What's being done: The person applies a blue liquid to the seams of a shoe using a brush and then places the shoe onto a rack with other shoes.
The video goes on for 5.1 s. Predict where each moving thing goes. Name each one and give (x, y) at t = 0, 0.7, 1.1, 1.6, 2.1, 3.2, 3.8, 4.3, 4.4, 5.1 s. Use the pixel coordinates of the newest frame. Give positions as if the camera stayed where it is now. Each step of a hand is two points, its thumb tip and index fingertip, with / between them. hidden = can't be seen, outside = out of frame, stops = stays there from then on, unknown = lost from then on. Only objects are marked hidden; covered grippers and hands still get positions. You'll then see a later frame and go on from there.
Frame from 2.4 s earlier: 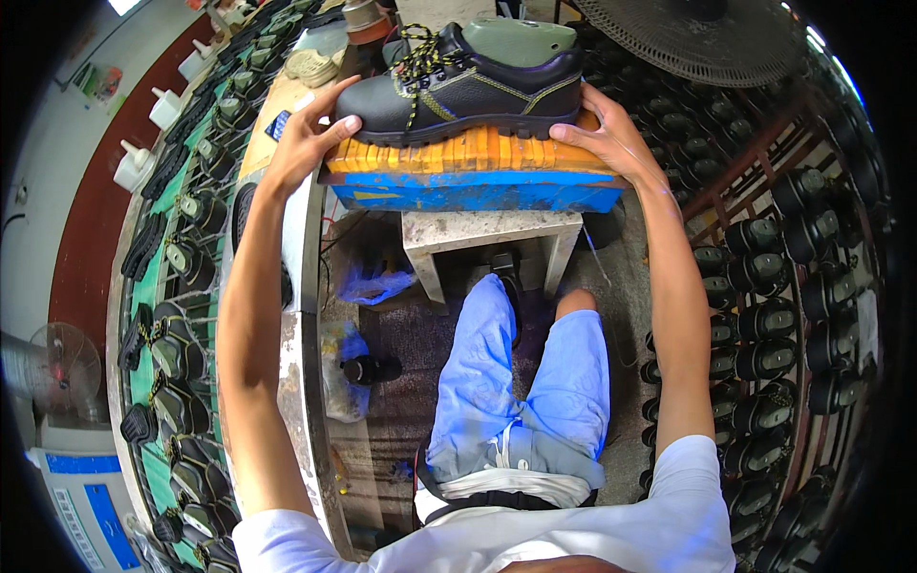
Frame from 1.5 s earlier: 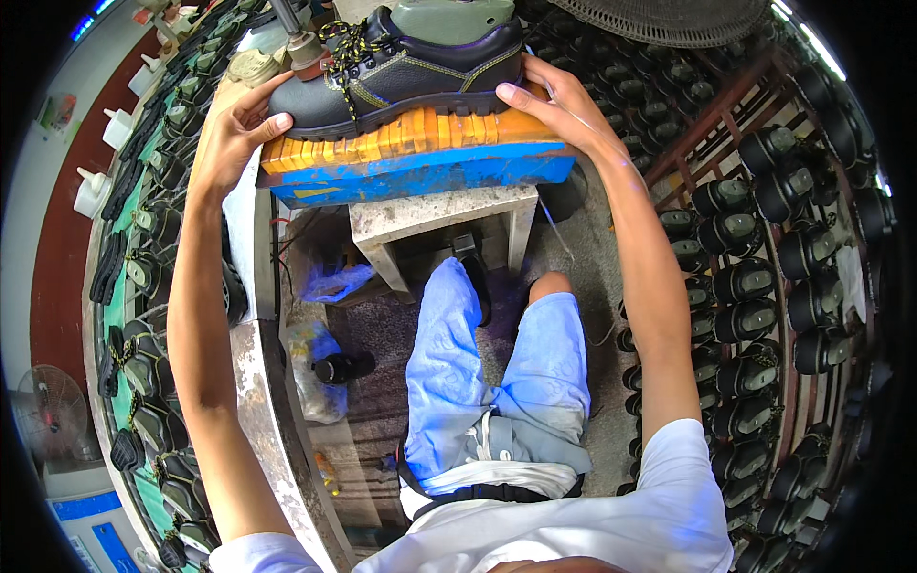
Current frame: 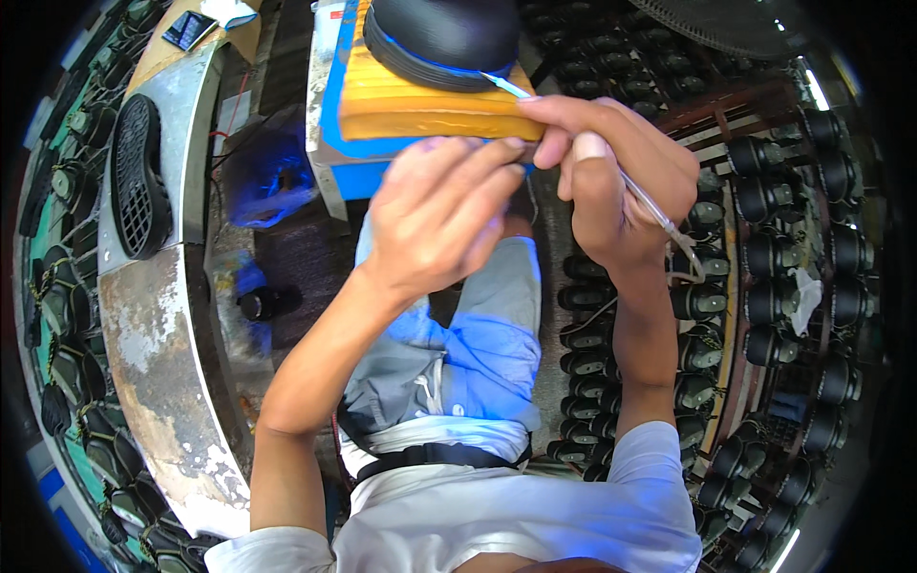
black safety shoe on green last: (441, 29) outside outside (457, 0) outside outside outside outside outside (655, 316)
blue-tipped applicator pen with tube: (527, 100) (418, 25) (448, 19) (532, 66) (432, 60) (564, 55) (548, 91) (559, 15) (562, 4) hidden
orange and blue turntable block: (430, 107) (422, 60) (425, 57) (412, 65) (401, 76) (407, 64) (407, 58) stops
black rubber sole: (430, 72) (441, 1) (415, 10) (443, 21) (415, 34) (438, 21) (431, 14) (502, 1) stops
left hand: (490, 200)/(506, 168) outside outside (288, 6)/outside (282, 124)/(288, 114) (239, 41)/(252, 31) (254, 114)/(257, 91) outside outside (615, 318)/(671, 353)
right hand: (576, 130)/(536, 102) (428, 47)/(412, 28) (460, 45)/(445, 22) (537, 90)/(528, 59) (460, 76)/(423, 52) (573, 74)/(566, 48) (548, 102)/(522, 58) (440, 34)/outside (459, 30)/outside (598, 381)/(588, 292)

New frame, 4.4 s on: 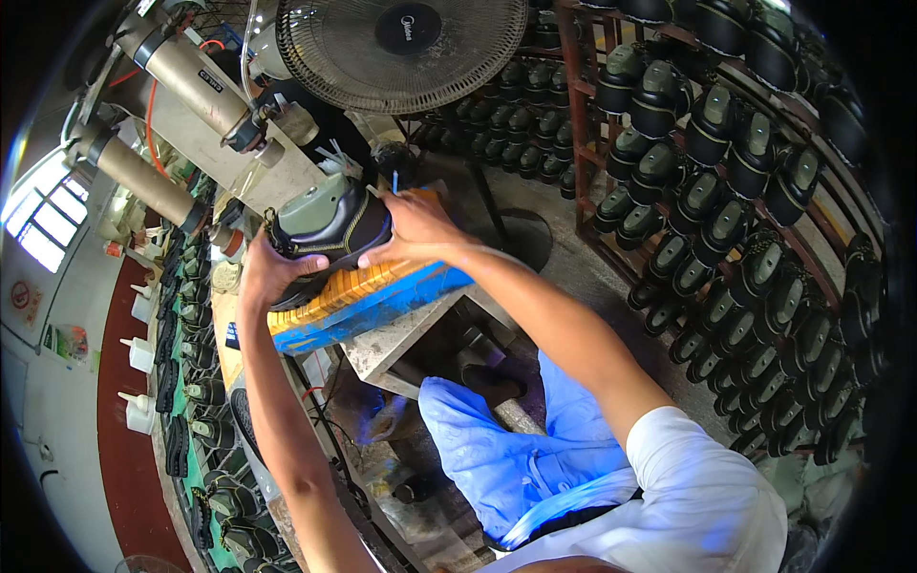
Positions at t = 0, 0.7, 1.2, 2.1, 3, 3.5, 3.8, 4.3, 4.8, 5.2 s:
black safety shoe on green last: (330, 226) (599, 323) (820, 244) (789, 180) hidden hidden hidden hidden hidden hidden
black safety shoe on green last: (792, 183) (792, 183) (792, 183) (721, 229) (258, 281) (308, 247) (308, 246) (294, 262) (307, 245) (294, 257)
black rubber sole: (341, 269) (341, 269) (341, 269) (341, 269) (338, 248) (346, 267) (349, 266) (336, 271) (346, 264) (335, 270)
left hand: (325, 260)/(296, 222) (562, 354)/(637, 335) (820, 295)/(832, 227) (681, 321)/(707, 260) (268, 344)/(216, 315) (308, 298)/(268, 262) (311, 297)/(270, 270) (274, 307)/(259, 266) (310, 288)/(274, 259) (268, 292)/(259, 264)
right hand: (365, 265)/(373, 206) (633, 395)/(594, 333) (800, 316)/(782, 279) (729, 266)/(694, 245) (383, 247)/(375, 197) (391, 237)/(380, 198) (391, 237)/(378, 198) (394, 232)/(383, 199) (397, 227)/(388, 194) (390, 232)/(379, 195)

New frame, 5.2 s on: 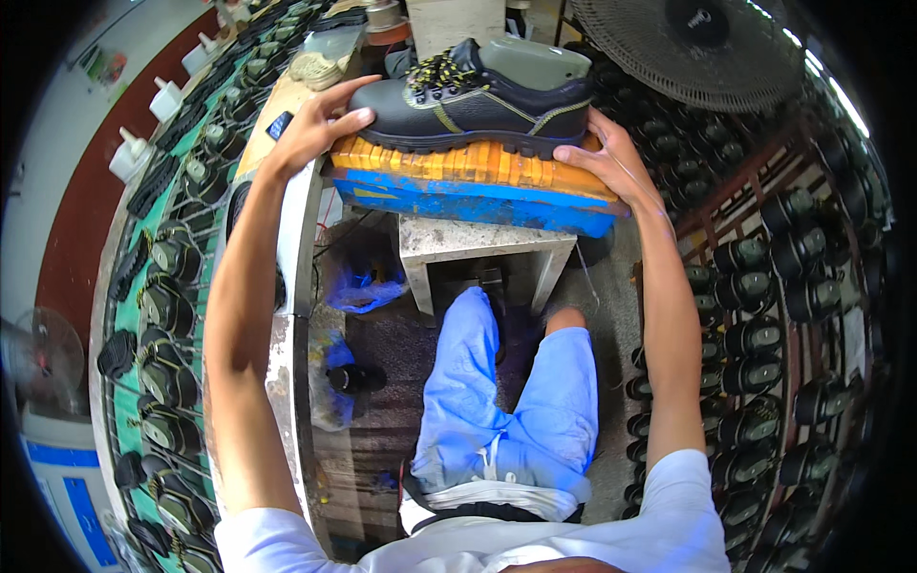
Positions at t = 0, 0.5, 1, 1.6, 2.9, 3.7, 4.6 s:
black safety shoe on green last: (470, 97) (478, 110) (469, 129) (523, 174) (468, 151) (512, 149) (498, 120)
blue-tipped applicator pen with tube: hidden hidden hidden (563, 249) (466, 170) (551, 204) (518, 146)
orange and blue turntable block: (476, 180) (476, 180) (476, 181) (523, 219) (470, 185) (523, 213) (499, 173)
black rubber sole: (470, 140) (473, 144) (471, 150) (510, 207) (463, 159) (508, 190) (496, 134)
left hand: (376, 109)/(381, 74) (369, 120)/(374, 82) (377, 136)/(380, 90) (589, 303)/(602, 268) (379, 195)/(335, 177) (468, 220)/(449, 192) (346, 181)/(351, 166)
right hand: (555, 152)/(560, 109) (570, 135)/(569, 108) (611, 133)/(607, 105) (597, 280)/(569, 254) (485, 181)/(462, 169) (571, 229)/(550, 205) (531, 160)/(513, 142)

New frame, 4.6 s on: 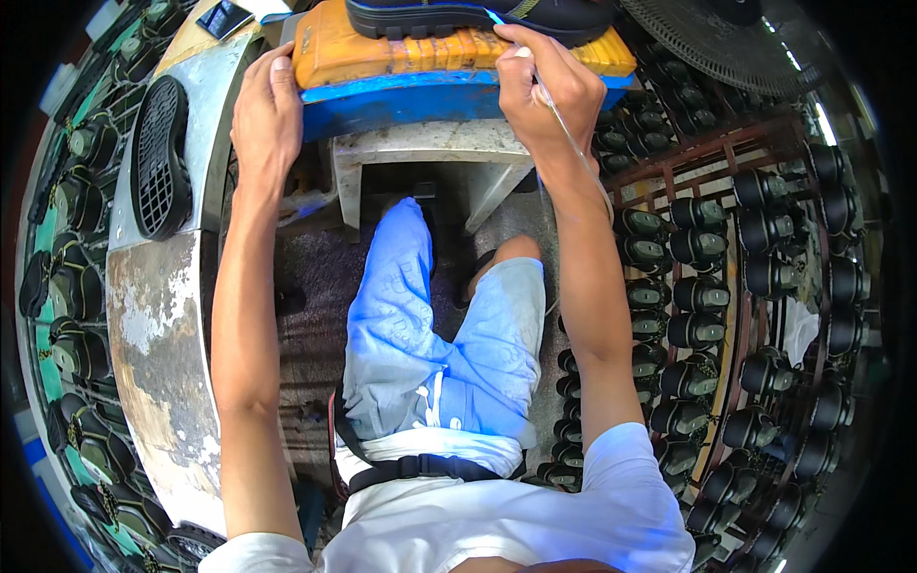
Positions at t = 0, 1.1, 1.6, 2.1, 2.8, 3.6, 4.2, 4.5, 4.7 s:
black safety shoe on green last: (480, 11) outside outside (639, 96) (769, 323) (775, 285) (775, 285) hidden hidden
black safety shoe on green last: hidden (778, 281) (778, 281) (778, 281) (778, 281) (753, 207) (574, 283) (380, 21) outside
blue-tipped applicator pen with tube: (509, 34) (515, 80) (586, 34) hidden hidden hidden hidden (641, 47) (606, 32)
orange and blue turntable block: (458, 74) (407, 84) (442, 78) stops
black rubber sole: (473, 26) (437, 62) (474, 32) (505, 31) (560, 33) (560, 33) (560, 33) (560, 33) (483, 6)
left hand: (280, 58)/(288, 45) (394, 179)/(385, 141) (476, 4)/outside (675, 161)/(761, 102) (754, 337)/(773, 300) (748, 232)/(742, 194) (568, 183)/(626, 181) (293, 101)/outside (301, 38)/outside
right hand: (520, 52)/(503, 28) (513, 93)/(524, 66) (501, 53)/(549, 25) (690, 175)/(624, 89) (717, 330)/(717, 306) (725, 255)/(715, 221) (615, 318)/(572, 249) (572, 40)/(590, 12) (533, 53)/(562, 12)

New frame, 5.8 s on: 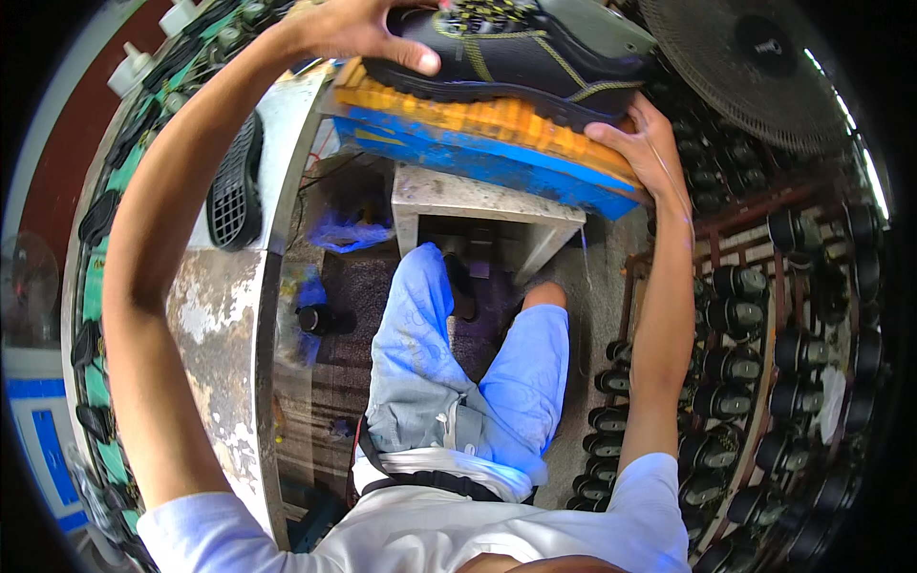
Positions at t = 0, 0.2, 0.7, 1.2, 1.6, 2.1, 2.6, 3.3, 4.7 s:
black safety shoe on green last: (509, 54) (503, 57) (505, 55) (523, 60) (527, 52) (502, 51) (503, 51) (505, 57) (568, 129)
blue-tipped applicator pen with tube: hidden hidden hidden hidden hidden hidden hidden (641, 97) (607, 218)
orange and blue turntable block: (487, 140) (487, 140) (487, 140) (487, 140) (487, 140) (487, 140) (487, 140) (487, 140) (526, 177)
black rubber sole: (499, 97) (491, 101) (488, 99) (514, 103) (511, 96) (486, 91) (490, 91) (502, 97) (546, 169)
left hand: (428, 65)/(433, 2) (391, 65)/(418, 5) (384, 68)/(403, 4) (454, 89)/(437, 19) (449, 82)/(437, 12) (379, 48)/(393, 6) (380, 48)/(396, 9) (378, 51)/(390, 13) (589, 288)/(612, 258)
right hand: (587, 130)/(597, 90) (588, 130)/(599, 91) (587, 131)/(601, 90) (583, 134)/(599, 86) (582, 129)/(598, 88) (601, 109)/(604, 83) (601, 112)/(603, 84) (599, 121)/(606, 88) (623, 253)/(607, 222)

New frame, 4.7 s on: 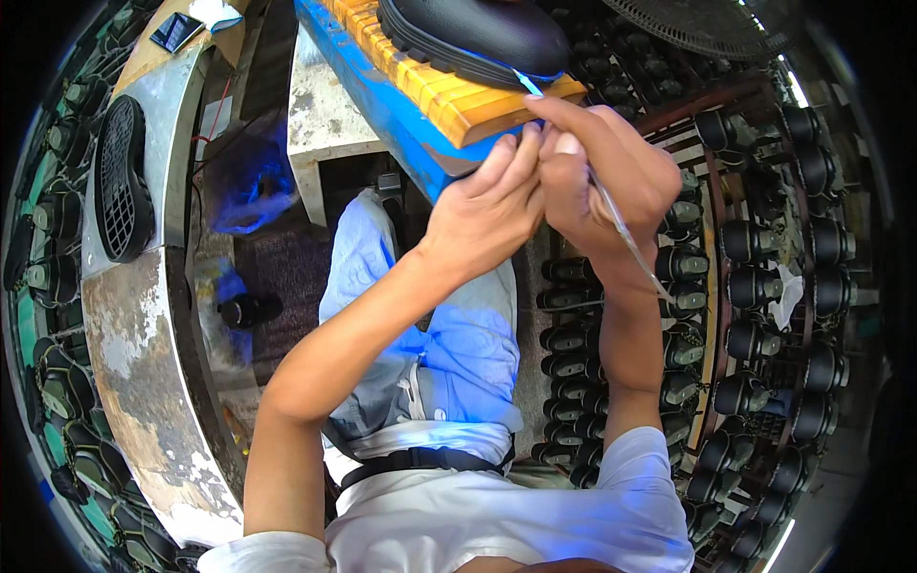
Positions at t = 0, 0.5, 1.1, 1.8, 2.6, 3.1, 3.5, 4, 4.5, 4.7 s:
black safety shoe on green last: (476, 32) (344, 27) outside outside outside outside outside outside outside (532, 13)
blue-tipped applicator pen with tube: (542, 100) (377, 58) (483, 26) (417, 62) (510, 33) (648, 83) (474, 54) (535, 5) hidden hidden
orange and blue turntable block: (430, 103) (351, 98) (377, 61) (378, 92) (410, 62) (402, 64) (416, 74) (497, 69) stops
black rubber sole: (458, 66) (342, 53) (384, 16) (384, 46) (419, 15) (406, 30) (369, 45) (391, 11) outside hidden
left hand: (525, 194)/(545, 158) (248, 134)/(251, 113) (295, 73)/(217, 35) (280, 143)/(284, 130) (221, 57)/(231, 46) (225, 34)/(237, 21) (341, 175)/(323, 134) outside outside (476, 77)/outside
right hand: (566, 138)/(543, 104) (419, 77)/(374, 56) (495, 55)/(482, 27) (451, 86)/(412, 57) (523, 54)/(512, 28) (664, 103)/(644, 70) (466, 64)/(475, 37) (451, 29)/(493, 1) (555, 24)/(543, 2) (673, 168)/(577, 115)

